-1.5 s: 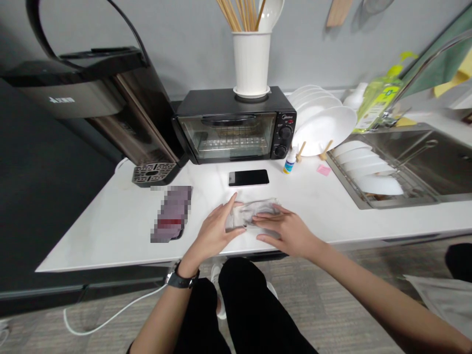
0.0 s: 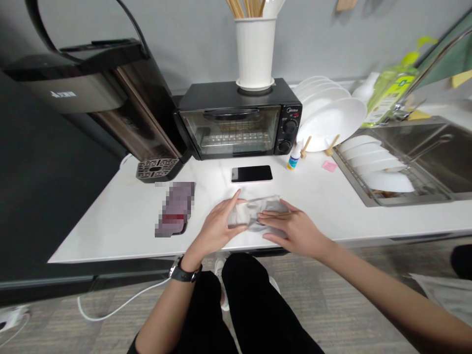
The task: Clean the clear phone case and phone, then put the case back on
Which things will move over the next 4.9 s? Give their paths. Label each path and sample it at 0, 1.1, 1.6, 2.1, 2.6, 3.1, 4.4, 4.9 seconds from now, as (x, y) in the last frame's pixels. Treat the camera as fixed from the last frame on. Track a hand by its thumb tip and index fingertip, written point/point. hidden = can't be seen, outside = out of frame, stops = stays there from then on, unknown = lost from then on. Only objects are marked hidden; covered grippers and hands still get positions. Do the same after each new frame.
grey cleaning cloth: (265, 211) (249, 210) (271, 211) (244, 213) (265, 211) (278, 210) (267, 213) (246, 215)
right hand: (264, 237)/(256, 222) (244, 234)/(244, 211) (268, 231)/(262, 218) (231, 247)/(232, 222) (252, 229)/(254, 209) (278, 226)/(272, 214) (265, 237)/(259, 223) (234, 237)/(239, 216)

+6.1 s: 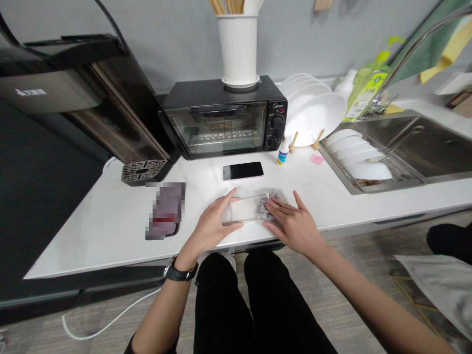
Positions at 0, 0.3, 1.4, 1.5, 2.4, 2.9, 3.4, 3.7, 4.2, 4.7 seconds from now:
grey cleaning cloth: (272, 206) (239, 212) (273, 207) (263, 204) (242, 211) (266, 203) (259, 206) (243, 214) (247, 208) (268, 204)
right hand: (264, 222)/(262, 205) (224, 240)/(230, 217) (270, 222)/(266, 211) (256, 220)/(255, 208) (232, 236)/(232, 215) (272, 214)/(261, 207) (256, 223)/(250, 209) (239, 241)/(233, 223) (232, 235)/(238, 212) (266, 222)/(265, 208)

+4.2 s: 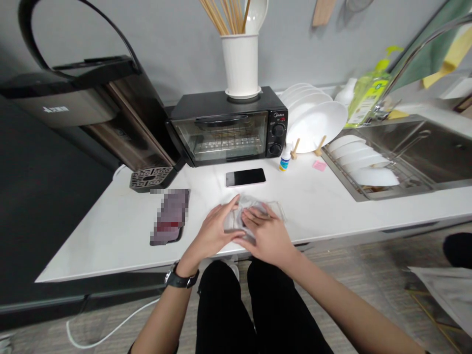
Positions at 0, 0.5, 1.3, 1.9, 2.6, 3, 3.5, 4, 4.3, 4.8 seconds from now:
grey cleaning cloth: (250, 213) (271, 210) (261, 214) (272, 211) (272, 209) (249, 220) (245, 219) (273, 218) (245, 218) (256, 222)
right hand: (235, 241)/(241, 218) (269, 229)/(268, 214) (244, 235)/(251, 212) (268, 224)/(266, 212) (265, 229)/(264, 212) (240, 252)/(237, 225) (234, 249)/(233, 226) (271, 248)/(264, 224) (238, 246)/(232, 221) (252, 258)/(244, 228)

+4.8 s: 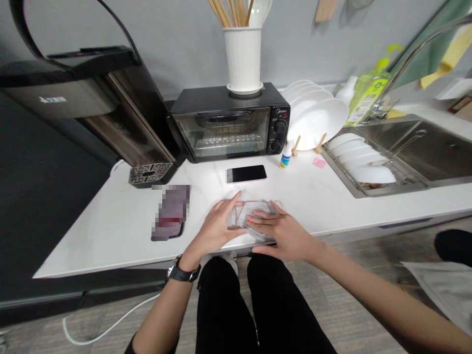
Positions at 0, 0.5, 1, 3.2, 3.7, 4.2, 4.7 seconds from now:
clear phone case: (255, 214) (255, 216) (253, 213) (249, 222) (251, 212) (253, 208) (254, 210)
grey cleaning cloth: (257, 218) (274, 214) (259, 208) (297, 191) (297, 194) (291, 195) (293, 195)
left hand: (245, 230)/(242, 192) (247, 230)/(242, 193) (245, 227)/(241, 194) (241, 227)/(233, 207) (247, 215)/(244, 206) (248, 215)/(253, 209) (248, 215)/(253, 209)
right hand: (253, 253)/(245, 224) (275, 237)/(267, 216) (260, 227)/(251, 209) (310, 189)/(303, 202) (315, 192)/(306, 193) (312, 194)/(301, 193) (322, 189)/(298, 188)

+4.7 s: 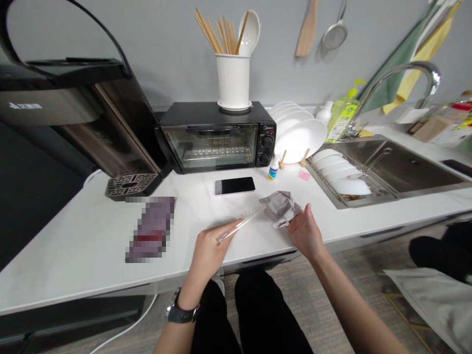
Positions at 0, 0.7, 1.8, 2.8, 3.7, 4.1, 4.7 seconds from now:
grey cleaning cloth: (280, 207) (280, 208) hidden (223, 239) (247, 221) (223, 239) (235, 224)
left hand: (237, 229)/(241, 222) (236, 231)/(242, 222) (234, 233)/(244, 221) (226, 239)/(227, 247) (225, 236)/(237, 232) (228, 236)/(233, 238) (226, 235)/(229, 243)

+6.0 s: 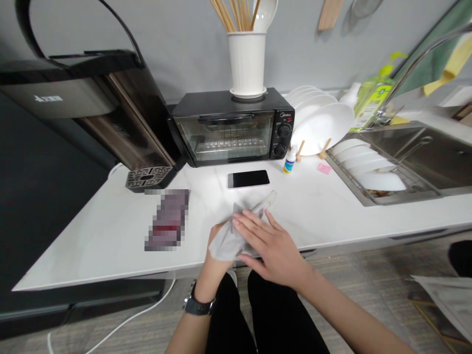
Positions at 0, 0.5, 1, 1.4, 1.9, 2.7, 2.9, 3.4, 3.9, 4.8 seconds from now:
grey cleaning cloth: (234, 233) (238, 229) (240, 226) (232, 236) (232, 234) (241, 224) (233, 232) (230, 235) (230, 235) (247, 216)
right hand: (241, 255)/(235, 220) (244, 248)/(240, 214) (244, 248)/(239, 214) (232, 265)/(229, 223) (239, 257)/(233, 221) (238, 253)/(238, 212) (240, 257)/(233, 222) (237, 262)/(227, 229) (234, 264)/(229, 225) (253, 230)/(252, 199)

